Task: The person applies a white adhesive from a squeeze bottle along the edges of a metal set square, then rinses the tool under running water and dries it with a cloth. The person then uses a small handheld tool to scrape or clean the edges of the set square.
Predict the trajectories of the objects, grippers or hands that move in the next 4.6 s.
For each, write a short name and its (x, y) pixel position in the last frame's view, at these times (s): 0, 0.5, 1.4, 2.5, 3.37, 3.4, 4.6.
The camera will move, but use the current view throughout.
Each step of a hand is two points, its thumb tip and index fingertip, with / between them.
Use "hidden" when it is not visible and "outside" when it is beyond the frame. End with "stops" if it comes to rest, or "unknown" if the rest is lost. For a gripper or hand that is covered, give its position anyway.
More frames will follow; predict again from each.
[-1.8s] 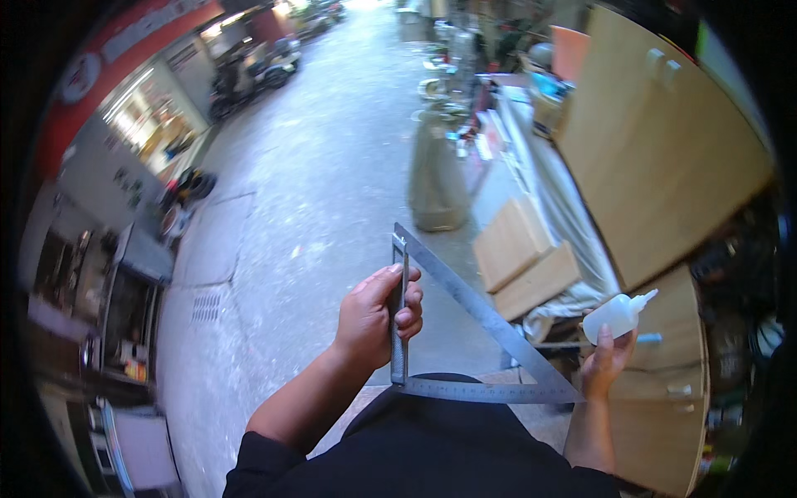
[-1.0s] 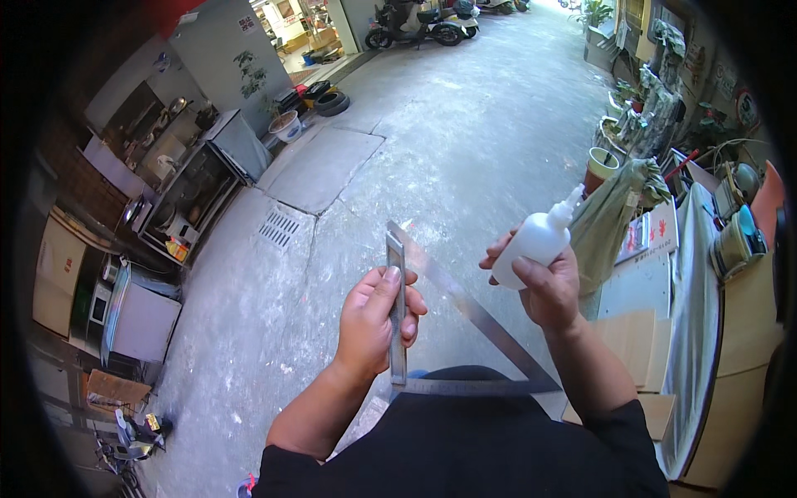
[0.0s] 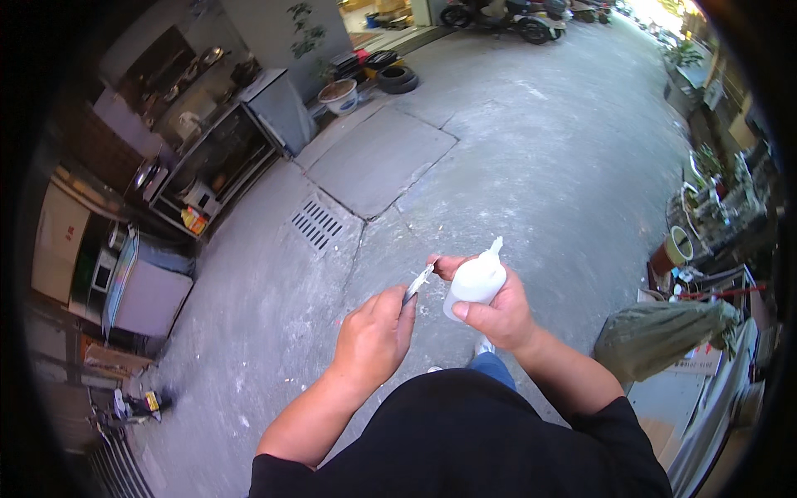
metal triangular set square: (415, 288) (334, 203) (309, 181) (317, 184) (217, 235) (218, 236) (273, 175)
white glue squeeze bottle: (477, 281) (402, 164) (333, 168) (335, 147) (357, 96) (357, 98) (343, 103)
left hand: (410, 302)/(404, 289) (337, 210)/(337, 213) (287, 194)/(304, 193) (304, 178)/(326, 188) (191, 222)/(199, 207) (192, 224)/(200, 209) (215, 208)/(230, 199)
right hand: (456, 307)/(446, 262) (395, 186)/(390, 171) (327, 185)/(324, 176) (332, 163)/(314, 150) (352, 97)/(335, 94) (351, 100)/(333, 97) (338, 107)/(325, 109)

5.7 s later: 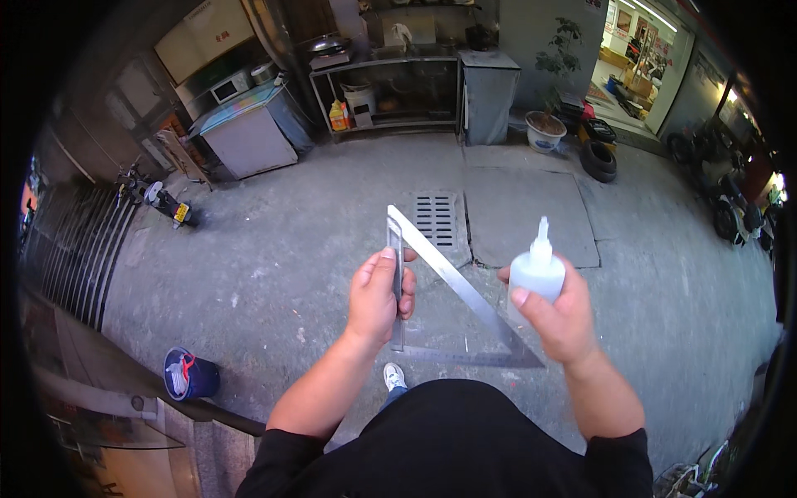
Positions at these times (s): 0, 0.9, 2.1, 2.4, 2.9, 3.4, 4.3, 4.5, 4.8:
metal triangular set square: (461, 285) (476, 360) (485, 374) (481, 375) (481, 378) (481, 380) (485, 379) (485, 375) (485, 371)
white glue squeeze bottle: (538, 274) (498, 281) (491, 264) (488, 264) (490, 261) (488, 265) (494, 262) (496, 258) (498, 253)
left hand: (384, 248)/(409, 255) (432, 293)/(435, 307) (440, 290)/(444, 307) (437, 292)/(442, 308) unknown
right hand: (517, 293)/(519, 270) (507, 291)/(494, 268) (507, 251)/(484, 246) (502, 250)/(483, 244) (504, 248)/(483, 241) (506, 252)/(483, 244) (513, 250)/(492, 240) (514, 246)/(493, 237) (517, 242)/(496, 232)

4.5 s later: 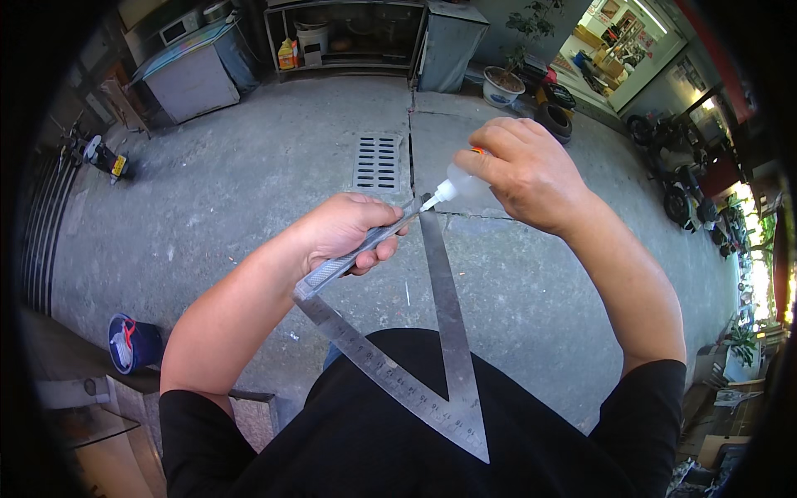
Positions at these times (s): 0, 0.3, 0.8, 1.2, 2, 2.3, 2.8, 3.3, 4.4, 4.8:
metal triangular set square: (450, 316) (448, 312) (449, 307) (439, 299) (437, 306) (436, 309) (438, 307) (439, 307) (452, 300) (461, 297)
white glue squeeze bottle: (464, 181) (467, 175) (467, 169) (477, 157) (474, 169) stops
left hand: (399, 209)/(402, 229) (399, 204)/(403, 223) (399, 199)/(403, 217) (395, 193)/(400, 213) unknown
right hand: (487, 169)/(463, 156) (490, 165)/(466, 151) (491, 160)/(468, 147) (501, 156)/(480, 134) (499, 163)/(476, 148) stops

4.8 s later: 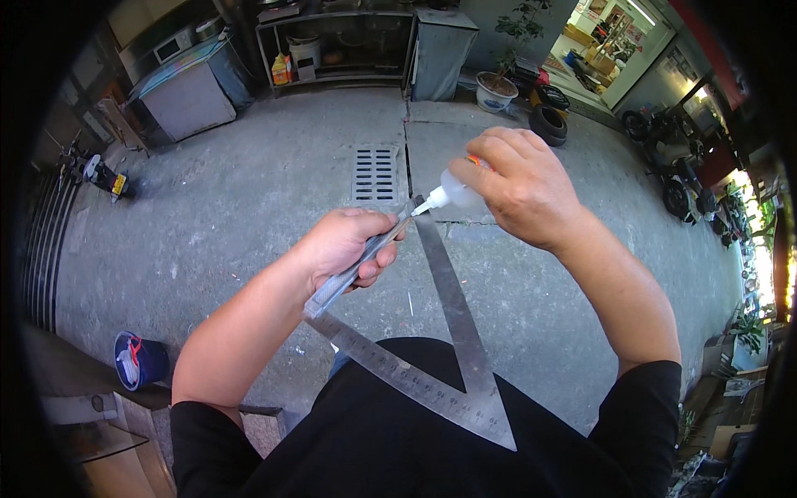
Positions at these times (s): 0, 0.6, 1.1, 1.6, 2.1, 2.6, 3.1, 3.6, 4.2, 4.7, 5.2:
metal triangular set square: (456, 311) (380, 191) (372, 199) (360, 212) (349, 213) (341, 232) (359, 247) stops
white glue squeeze bottle: (458, 188) (504, 171) (470, 211) (464, 205) (463, 205) (452, 203) (426, 192) (420, 189) (417, 189) (422, 193) (432, 195)
left hand: (391, 215)/(400, 233) (380, 215)/(366, 210) (376, 225)/(360, 221) (387, 235)/(368, 229) (386, 235)/(367, 228) (397, 241)/(378, 229) (408, 237)/(393, 230) stops
right hand: (485, 180)/(463, 164) (493, 195)/(502, 152) (470, 235)/(476, 184) (477, 227)/(464, 181) (476, 229)/(464, 182) (464, 224)/(460, 189) (447, 205)/(451, 184) (441, 201)/(443, 179) (437, 204)/(436, 180) (442, 208)/(438, 178) (450, 213)/(442, 183)

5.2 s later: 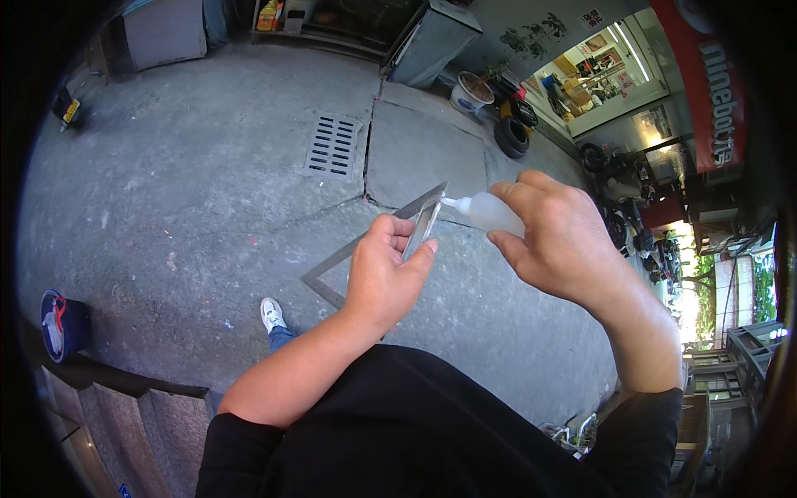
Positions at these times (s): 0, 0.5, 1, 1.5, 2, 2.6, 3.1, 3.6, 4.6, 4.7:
metal triangular set square: (364, 238) (363, 241) (392, 222) (421, 226) (437, 246) (445, 251) (455, 252) (463, 249) (495, 250) (495, 250)
white glue squeeze bottle: (491, 213) (492, 220) (500, 227) (506, 242) (507, 255) (526, 262) (526, 288) (538, 292) (548, 256) (543, 255)
left hand: (430, 244)/(413, 233) (431, 247)/(414, 237) (427, 248)/(409, 236) (429, 250)/(411, 241) (447, 258)/(429, 251) (451, 266)/(434, 258) (441, 214)/(430, 221) (424, 129)/(421, 153) (468, 197)/(461, 204) (469, 200)/(462, 206)
right hand: (507, 238)/(505, 204) (508, 242)/(505, 209) (507, 250)/(507, 213) (497, 263)/(502, 229) (499, 274)/(505, 239) (518, 277)/(525, 243) (527, 302)/(526, 267) (539, 308)/(537, 273) (549, 275)/(545, 239) (541, 273)/(538, 239)

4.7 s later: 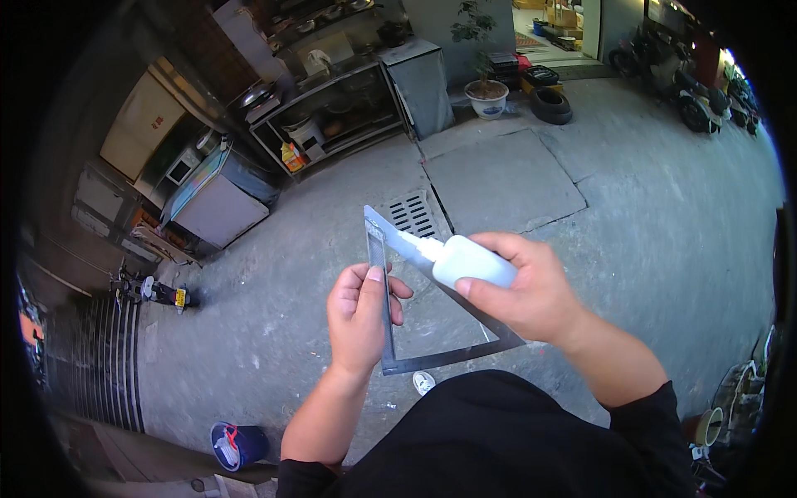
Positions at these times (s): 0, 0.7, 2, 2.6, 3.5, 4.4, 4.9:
metal triangular set square: (438, 281) (396, 302) (342, 278) (330, 293) (328, 303) (316, 285) (317, 280)
white glue squeeze bottle: (468, 264) (467, 277) (495, 283) (484, 280) (477, 289) stops
left hand: (376, 268)/(388, 270) (379, 278)/(390, 279) (401, 307)/(380, 299) (397, 316)/(381, 310) (400, 317)/(390, 314) (395, 316)/(393, 310) (397, 315)/(395, 310)
right hand: (464, 285)/(463, 250) (461, 301)/(463, 262) (498, 309)/(490, 262) (495, 301)/(478, 263) (494, 308)/(472, 270) stops

